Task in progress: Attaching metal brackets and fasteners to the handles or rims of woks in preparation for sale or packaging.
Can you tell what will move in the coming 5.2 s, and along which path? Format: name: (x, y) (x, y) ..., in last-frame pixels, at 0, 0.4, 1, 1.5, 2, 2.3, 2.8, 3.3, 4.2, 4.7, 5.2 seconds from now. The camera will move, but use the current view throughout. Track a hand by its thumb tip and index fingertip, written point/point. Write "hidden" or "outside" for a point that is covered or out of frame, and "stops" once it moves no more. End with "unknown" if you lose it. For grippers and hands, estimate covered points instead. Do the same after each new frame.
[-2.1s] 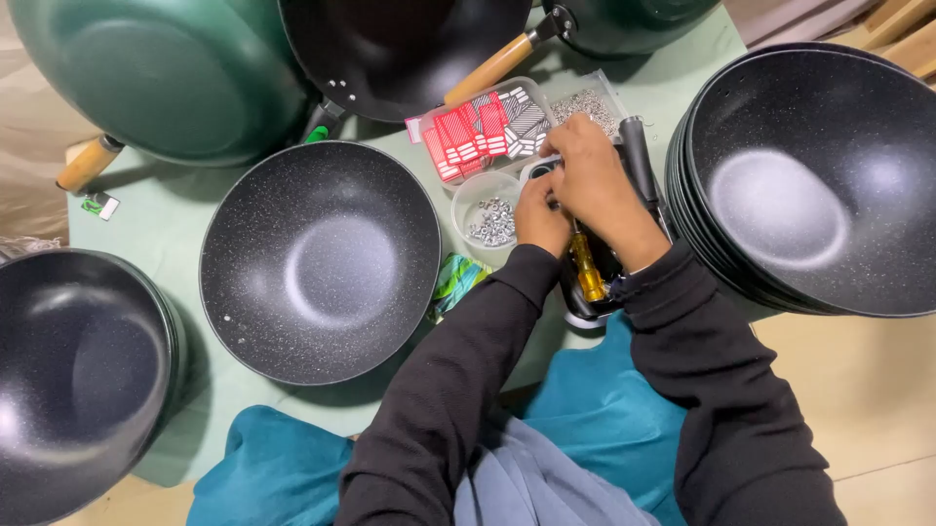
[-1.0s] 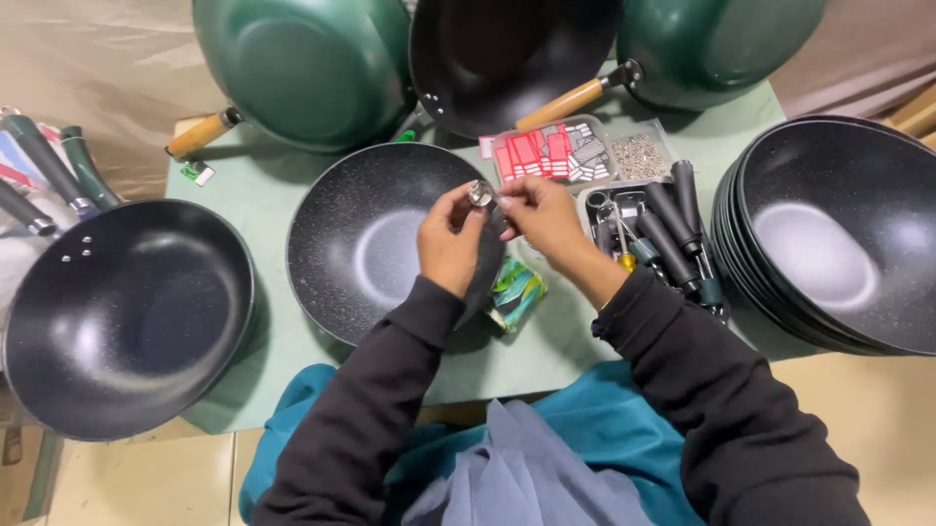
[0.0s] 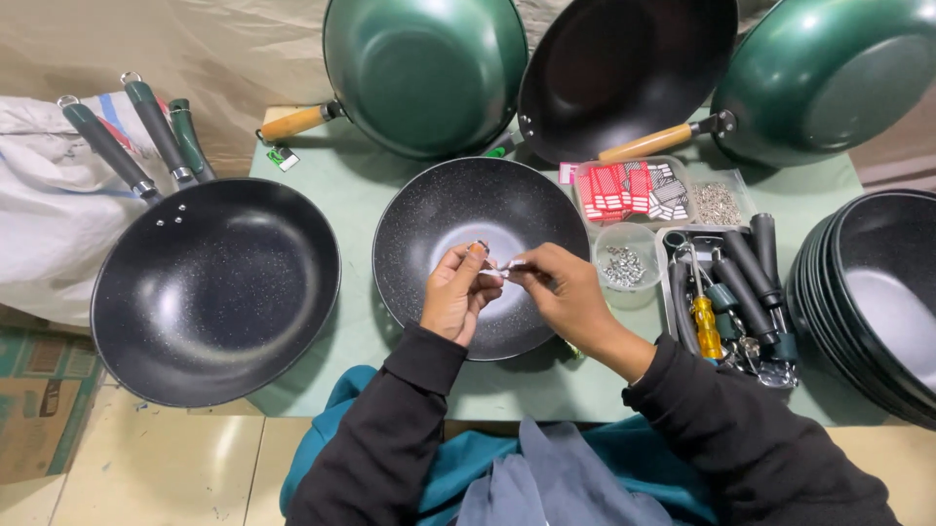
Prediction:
shiny metal handle bracket: (493, 267) (503, 260) (498, 263) (516, 280) (513, 279) (502, 273) (504, 271) (514, 269) (515, 277) (510, 267) (477, 266)
left hand: (476, 246)/(479, 249) (466, 247)/(476, 263) (484, 253)/(477, 242) (530, 294)/(517, 267) (518, 285)/(514, 272) (500, 276)/(506, 266) (496, 275)/(503, 273) (515, 283)/(512, 277) (498, 275)/(506, 264) (509, 279)/(515, 267) (474, 278)/(471, 265)
right hand: (511, 272)/(509, 269) (530, 257)/(521, 256) (524, 275)/(522, 269) (511, 282)/(510, 275) (517, 279)/(509, 270) (542, 264)/(517, 244) (518, 275)/(513, 264) (521, 265)/(518, 243) (533, 245)/(524, 251) (508, 267)/(515, 251) (533, 306)/(534, 294)

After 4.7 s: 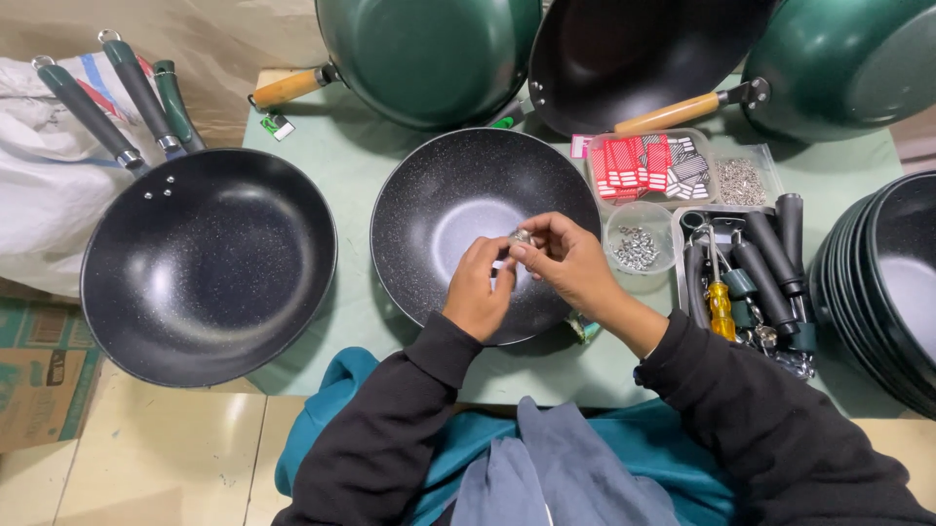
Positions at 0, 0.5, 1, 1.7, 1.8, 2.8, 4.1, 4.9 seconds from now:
black speckled wok without handle: (484, 231) (485, 233) (497, 237) (505, 243) (503, 243) (506, 242) (497, 241) (496, 242)
shiny metal handle bracket: (513, 247) (481, 245) (473, 245) (375, 227) (362, 235) (361, 258) stops
left hand: (513, 260)/(519, 247) (477, 257)/(475, 243) (459, 243)/(477, 236) (388, 236)/(375, 249) (375, 246)/(362, 264) (379, 254)/(366, 249) (388, 244)/(357, 253) (389, 254)/(352, 258)
right hand: (511, 247)/(519, 230) (538, 286)/(540, 273) (526, 307)/(540, 291) (535, 323)/(548, 296) (536, 323)/(548, 296) (539, 311)/(544, 290) (646, 212)/(641, 209) (636, 245)/(633, 231)

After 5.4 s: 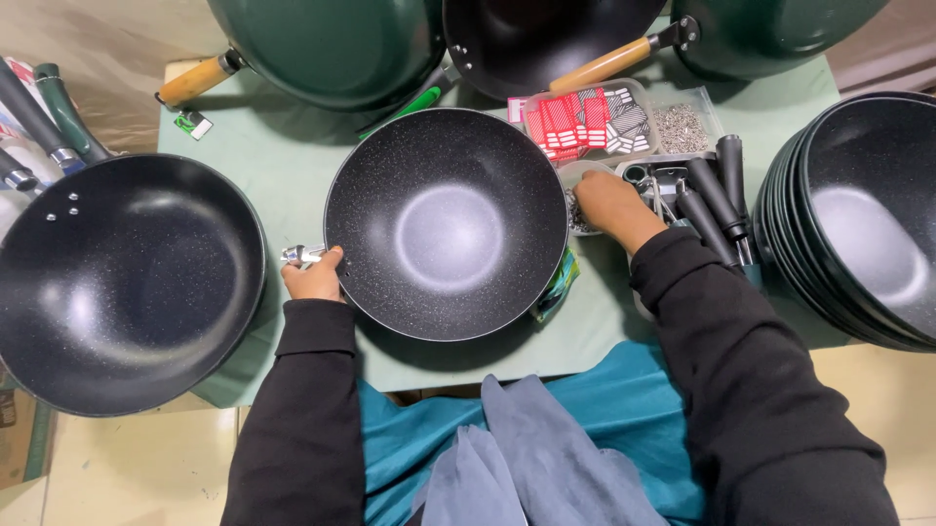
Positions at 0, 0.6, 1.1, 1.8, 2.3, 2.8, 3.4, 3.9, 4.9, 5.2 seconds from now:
left hand: (338, 249)/(303, 255) (334, 248)/(298, 256) (334, 249)/(299, 255) (333, 248)/(296, 255) (333, 248)/(298, 255) (331, 246)/(297, 255) (313, 243)/(310, 246) (318, 239)/(319, 242) (319, 247)/(325, 254) (313, 245)/(318, 250)
right hand: (586, 200)/(587, 187) (584, 195)/(580, 188) (581, 174)/(573, 156) (580, 205)/(578, 201) (577, 202)/(573, 200) (579, 193)/(577, 193) (588, 187)/(585, 187) (487, 186)/(488, 186) (393, 258)/(399, 257) (431, 313)/(432, 308)

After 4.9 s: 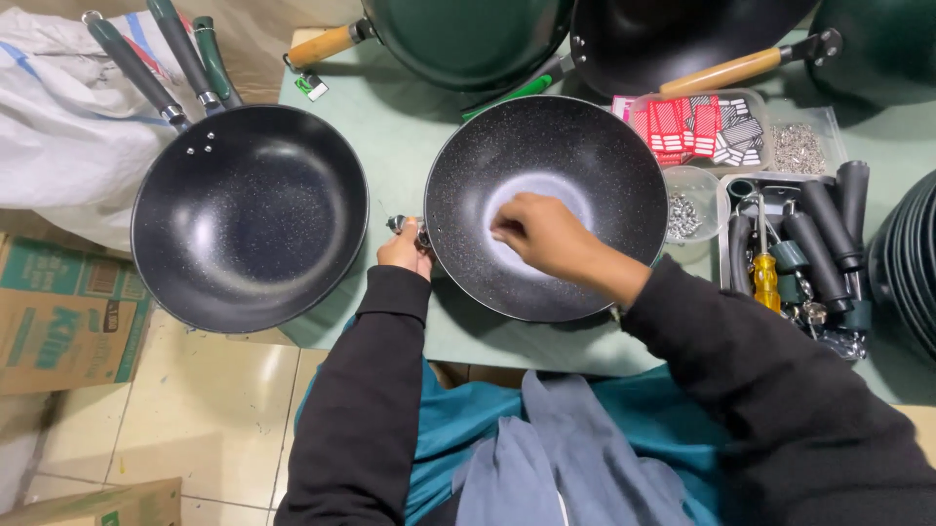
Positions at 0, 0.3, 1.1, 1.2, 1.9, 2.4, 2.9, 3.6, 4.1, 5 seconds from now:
black speckled wok without handle: (546, 209) (539, 213) (531, 223) stops
shiny metal handle bracket: (405, 226) (394, 222) (387, 221) (387, 222) (389, 225) (387, 224) (389, 227) (382, 234) (386, 230) (387, 227)
left hand: (410, 217)/(413, 225) (407, 213)/(408, 220) (396, 216)/(399, 217) (400, 213)/(400, 215) (399, 222)/(401, 223) (395, 219)/(401, 224) (403, 222)/(408, 229) (393, 227)/(400, 235) (401, 223)/(406, 232) (402, 221)/(408, 228)
right hand: (494, 233)/(498, 234) (521, 293)/(521, 289) (483, 321)/(486, 322) (482, 324)/(485, 325) (475, 329)/(477, 331) stops

